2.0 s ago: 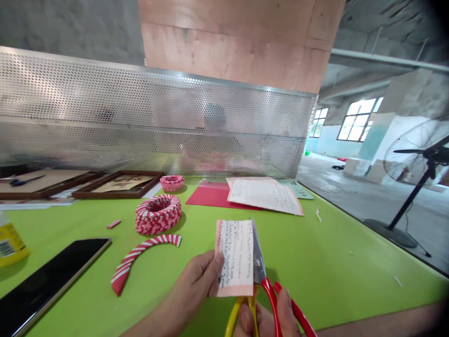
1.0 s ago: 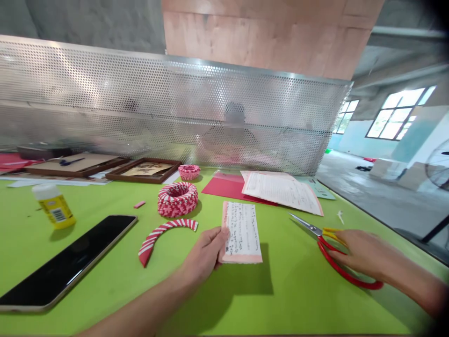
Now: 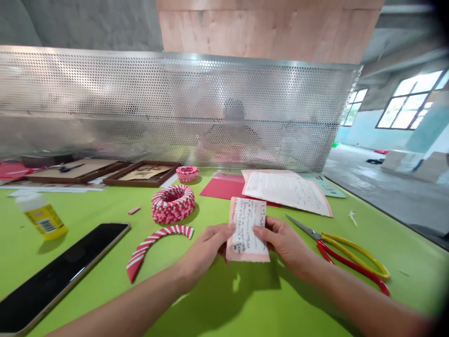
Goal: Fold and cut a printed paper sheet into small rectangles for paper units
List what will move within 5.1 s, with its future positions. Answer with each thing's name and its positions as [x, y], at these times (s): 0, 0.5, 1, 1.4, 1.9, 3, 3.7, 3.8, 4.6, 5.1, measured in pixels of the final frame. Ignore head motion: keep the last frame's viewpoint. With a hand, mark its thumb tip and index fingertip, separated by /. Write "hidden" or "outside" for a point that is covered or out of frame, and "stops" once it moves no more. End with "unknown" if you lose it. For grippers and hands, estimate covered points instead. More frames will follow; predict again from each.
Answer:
small printed paper with handwriting: [248, 229] [247, 235] [250, 244] [252, 246] [252, 248] [247, 244] [244, 233] [243, 233] [250, 247] [246, 238]
left hand: [236, 225]/[242, 246] [240, 235]/[247, 231] [239, 235]/[245, 230] [238, 235]/[244, 232] [237, 240]/[244, 233] [244, 237]/[239, 214] [245, 232]/[249, 230] [244, 232]/[249, 239] [251, 244]/[252, 257] [246, 237]/[248, 252]
right hand: [252, 229]/[246, 223] [253, 232]/[245, 223] [259, 233]/[251, 226] [264, 233]/[259, 235] [264, 235]/[259, 241] [263, 230]/[252, 213] [255, 227]/[252, 231] [254, 230]/[252, 236] [257, 228]/[256, 243] [252, 234]/[244, 243]

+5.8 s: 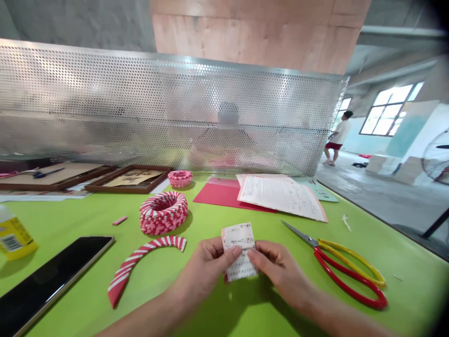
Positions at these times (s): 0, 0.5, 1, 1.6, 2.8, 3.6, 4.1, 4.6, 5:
small printed paper with handwriting: [240, 251] [239, 305] [246, 291] [247, 295] [245, 284] [238, 270] [232, 304] [246, 248] [243, 245]
left hand: [246, 249]/[250, 256] [258, 281]/[244, 291] [251, 259]/[237, 273] [253, 267]/[241, 277] [250, 259]/[239, 273] [240, 249]/[234, 262] [245, 294]/[235, 298] [240, 245]/[250, 257] [240, 246]/[241, 262]
right hand: [249, 252]/[240, 264] [259, 302]/[270, 309] [250, 265]/[261, 281] [247, 270]/[255, 281] [249, 260]/[257, 275] [252, 251]/[262, 268] [247, 304]/[248, 306] [255, 241]/[255, 253] [258, 235]/[251, 243]

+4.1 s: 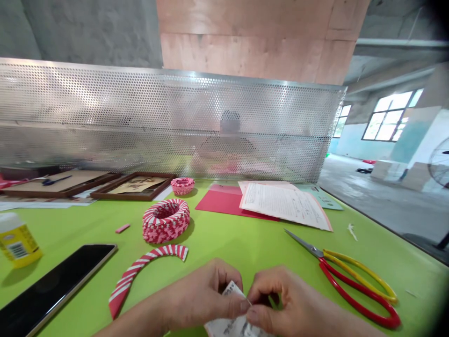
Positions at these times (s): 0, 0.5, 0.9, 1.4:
small printed paper with handwriting: [235, 318] [249, 258] [246, 255] [241, 248]
left hand: [248, 307]/[239, 312] [243, 255]/[253, 267] [243, 255]/[245, 273] [237, 249]/[237, 266]
right hand: [251, 318]/[251, 321] [258, 251]/[258, 263] [261, 245]/[254, 253] [371, 288]/[348, 260]

